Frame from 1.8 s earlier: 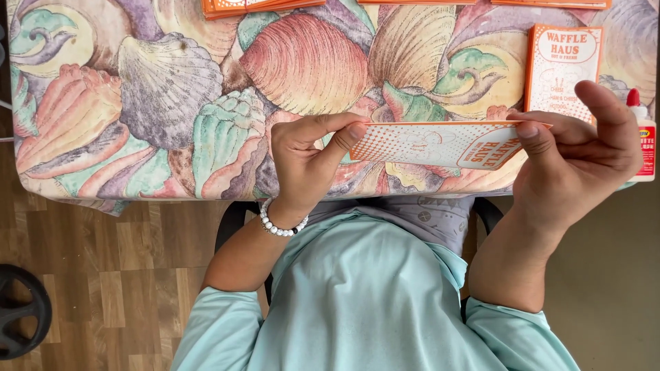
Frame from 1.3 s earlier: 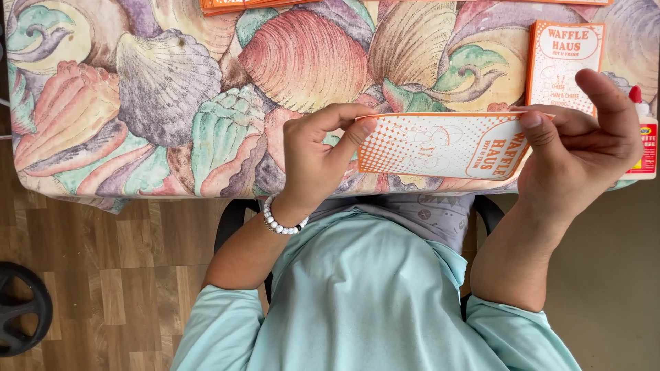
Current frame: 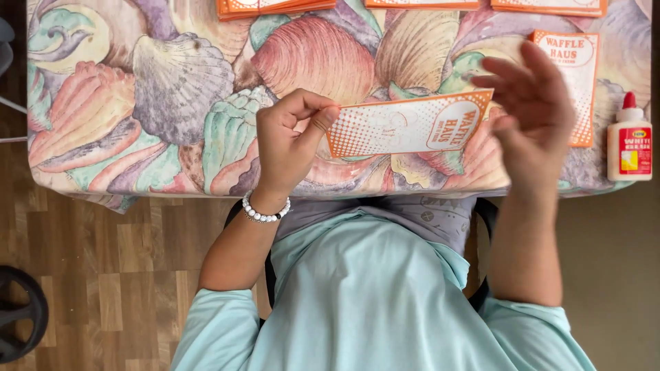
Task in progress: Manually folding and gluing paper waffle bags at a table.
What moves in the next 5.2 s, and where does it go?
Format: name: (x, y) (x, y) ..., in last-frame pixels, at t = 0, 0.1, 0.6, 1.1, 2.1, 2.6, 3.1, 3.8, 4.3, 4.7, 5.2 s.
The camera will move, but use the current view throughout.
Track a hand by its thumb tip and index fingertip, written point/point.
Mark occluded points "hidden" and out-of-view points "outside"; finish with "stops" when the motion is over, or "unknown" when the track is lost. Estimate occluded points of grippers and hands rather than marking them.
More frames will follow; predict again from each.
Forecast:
single orange and white waffle bag: (408, 126) (410, 124) (432, 129) (422, 124) (428, 125) (432, 124) (424, 129) (466, 151) (581, 81) (580, 61) (580, 61)
small round white container: hidden hidden hidden hidden hidden hidden hidden hidden hidden outside (453, 8)
left hand: (337, 106)/(333, 112) (338, 106)/(335, 112) (344, 96)/(341, 104) (402, 152)/(400, 114) (395, 159)/(401, 115) (397, 169)/(398, 120) (391, 182)/(387, 167) (393, 177)/(392, 174) (458, 89)/(452, 67) (404, 23)/outside (399, 22)/outside
right hand: (502, 119)/(525, 50) (465, 111)/(510, 55) (477, 88)/(490, 74) (427, 137)/(427, 107) (439, 134)/(441, 95) (473, 120)/(476, 87) (512, 176)/(520, 175) (498, 200)/(508, 175) (589, 108)/(637, 66) (526, 36)/outside (442, 11)/outside

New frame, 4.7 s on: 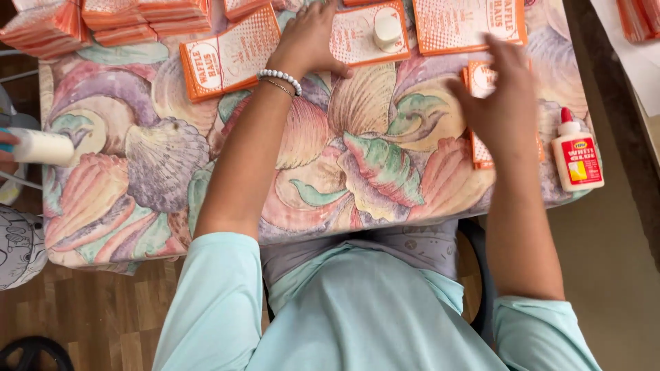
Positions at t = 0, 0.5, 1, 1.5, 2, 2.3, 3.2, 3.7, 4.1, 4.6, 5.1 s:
small round white container: (387, 30) (387, 63) (392, 113) (392, 113) (392, 113) (392, 113) (392, 113) (392, 113) (392, 113) (392, 113) (373, 69)
thin bunch of waffle bags: (363, 36) (364, 39) (361, 56) (367, 58) (366, 59) (336, 91) (312, 160) (310, 159) (309, 159) (316, 162) (307, 161)
loose orange and white waffle bag: hidden hidden hidden hidden hidden hidden (363, 52) (366, 51) (332, 28) (347, 37) (347, 37)
left hand: (350, 80)/(338, 2) (344, 81)/(342, 5) (335, 68)/(341, 20) (323, 65)/(309, 34) (330, 72)/(318, 56) (293, 110)/(284, 101) (277, 165)/(273, 156) (274, 161)/(268, 156) (274, 161)/(270, 157) (274, 175)/(249, 146) (279, 177)/(278, 171)
right hand: (445, 83)/(482, 37) (375, 70)/(384, 31) (381, 78)/(408, 25) (393, 63)/(407, 44) (399, 59)/(414, 40) (404, 25)/(401, 8) (356, 67)/(355, 18) (355, 72)/(366, 27) (360, 23)/(354, 31) (370, 122)/(380, 68) (358, 80)/(359, 51)

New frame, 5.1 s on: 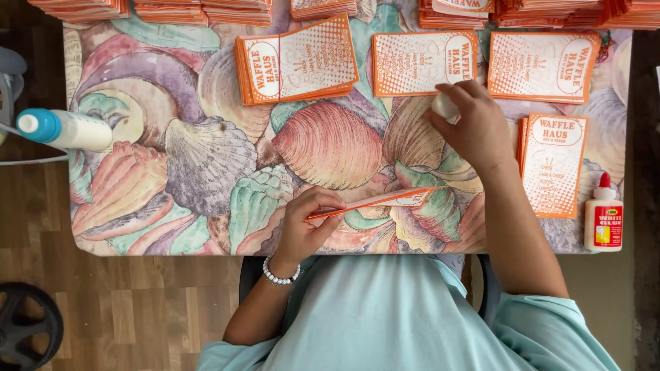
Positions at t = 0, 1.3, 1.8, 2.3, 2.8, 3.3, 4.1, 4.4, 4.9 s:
white glue bottle with red cap: (603, 218) (641, 157) (616, 152) (602, 189) (615, 204) stops
small round white container: (445, 105) (419, 72) stops
stack of orange waffle bags: (542, 67) (542, 67) (542, 67) (542, 67) (542, 67) (542, 67) (542, 67) (565, 75) (569, 72)
stack of orange waffle bags: (552, 166) (552, 166) (552, 166) (552, 166) (552, 166) (552, 166) (552, 166) (574, 193) (567, 200)
left hand: (344, 212)/(345, 206) (353, 210)/(349, 206) (352, 214)/(351, 211) (344, 208)/(336, 199) (349, 206)/(341, 173) (402, 193)/(373, 152) (503, 106)/(543, 32) (500, 111)/(544, 38) (497, 105)/(571, 26)
right hand: (428, 114)/(437, 85) (603, 166)/(653, 142) (589, 163)/(627, 157) (584, 195)/(609, 201) (551, 156)/(571, 111) (537, 155)/(536, 119) (544, 174)/(566, 112) (539, 173)/(555, 138) (537, 173)/(553, 145)

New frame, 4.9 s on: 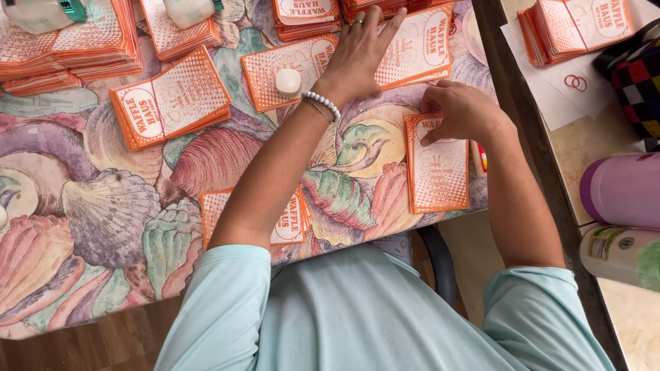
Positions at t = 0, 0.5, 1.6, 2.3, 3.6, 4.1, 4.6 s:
stack of orange waffle bags: (409, 49) (430, 68) (415, 62) (421, 70) (428, 80) stops
stack of orange waffle bags: (437, 163) (439, 162) (437, 97) (430, 94) hidden hidden hidden
left hand: (376, 92)/(400, 11) (370, 87)/(399, 49) (370, 70)/(366, 60) (365, 76)/(374, 71) (374, 67)/(386, 65) (370, 73)/(385, 71) (378, 72)/(388, 68)
right hand: (424, 145)/(430, 115) (425, 145)/(426, 108) (453, 88)/(474, 71) (440, 95)/(459, 85) (445, 95)/(461, 70) (430, 96)/(452, 55) (470, 60)/(466, 49)

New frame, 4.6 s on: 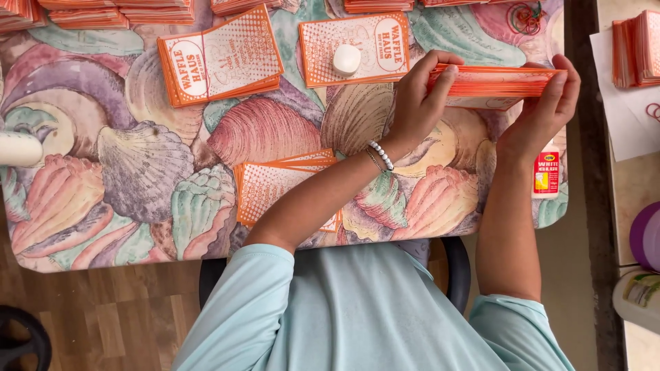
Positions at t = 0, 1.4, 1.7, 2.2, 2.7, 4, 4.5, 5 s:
left hand: (452, 68)/(463, 65) (453, 71)/(459, 60) (455, 71)/(460, 75) (453, 64)/(457, 70) (452, 67)/(456, 69) (438, 67)/(456, 72) (438, 67)/(445, 84) (438, 67)/(449, 80)
right hand: (560, 73)/(555, 59) (486, 113)/(536, 76) (503, 85)/(514, 84) (517, 86)/(506, 93) (521, 88)/(510, 101) (502, 90)/(489, 89) (482, 98)/(481, 108) (485, 100)/(483, 109)

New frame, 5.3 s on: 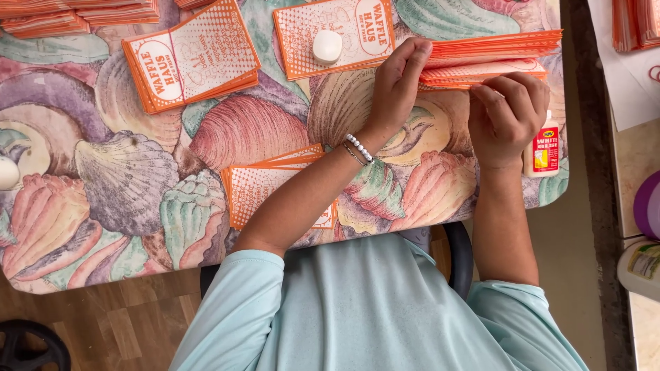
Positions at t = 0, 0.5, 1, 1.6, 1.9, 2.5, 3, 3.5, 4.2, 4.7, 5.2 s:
left hand: (425, 47)/(438, 61) (425, 47)/(435, 63) (427, 47)/(439, 59) (427, 47)/(438, 61) (426, 47)/(439, 61) (427, 48)/(438, 58) (427, 48)/(437, 59) (428, 51)/(439, 62) (433, 63)/(439, 51) (432, 66)/(438, 54) (443, 61)/(436, 60)
right hand: (481, 76)/(474, 92) (486, 75)/(470, 80) (482, 83)/(473, 87) (483, 80)/(472, 88) (481, 84)/(478, 69) (489, 77)/(471, 66) (487, 85)/(481, 69) (476, 78)/(468, 70) (471, 85)/(461, 84) (471, 83)/(465, 84) (478, 77)/(467, 82)

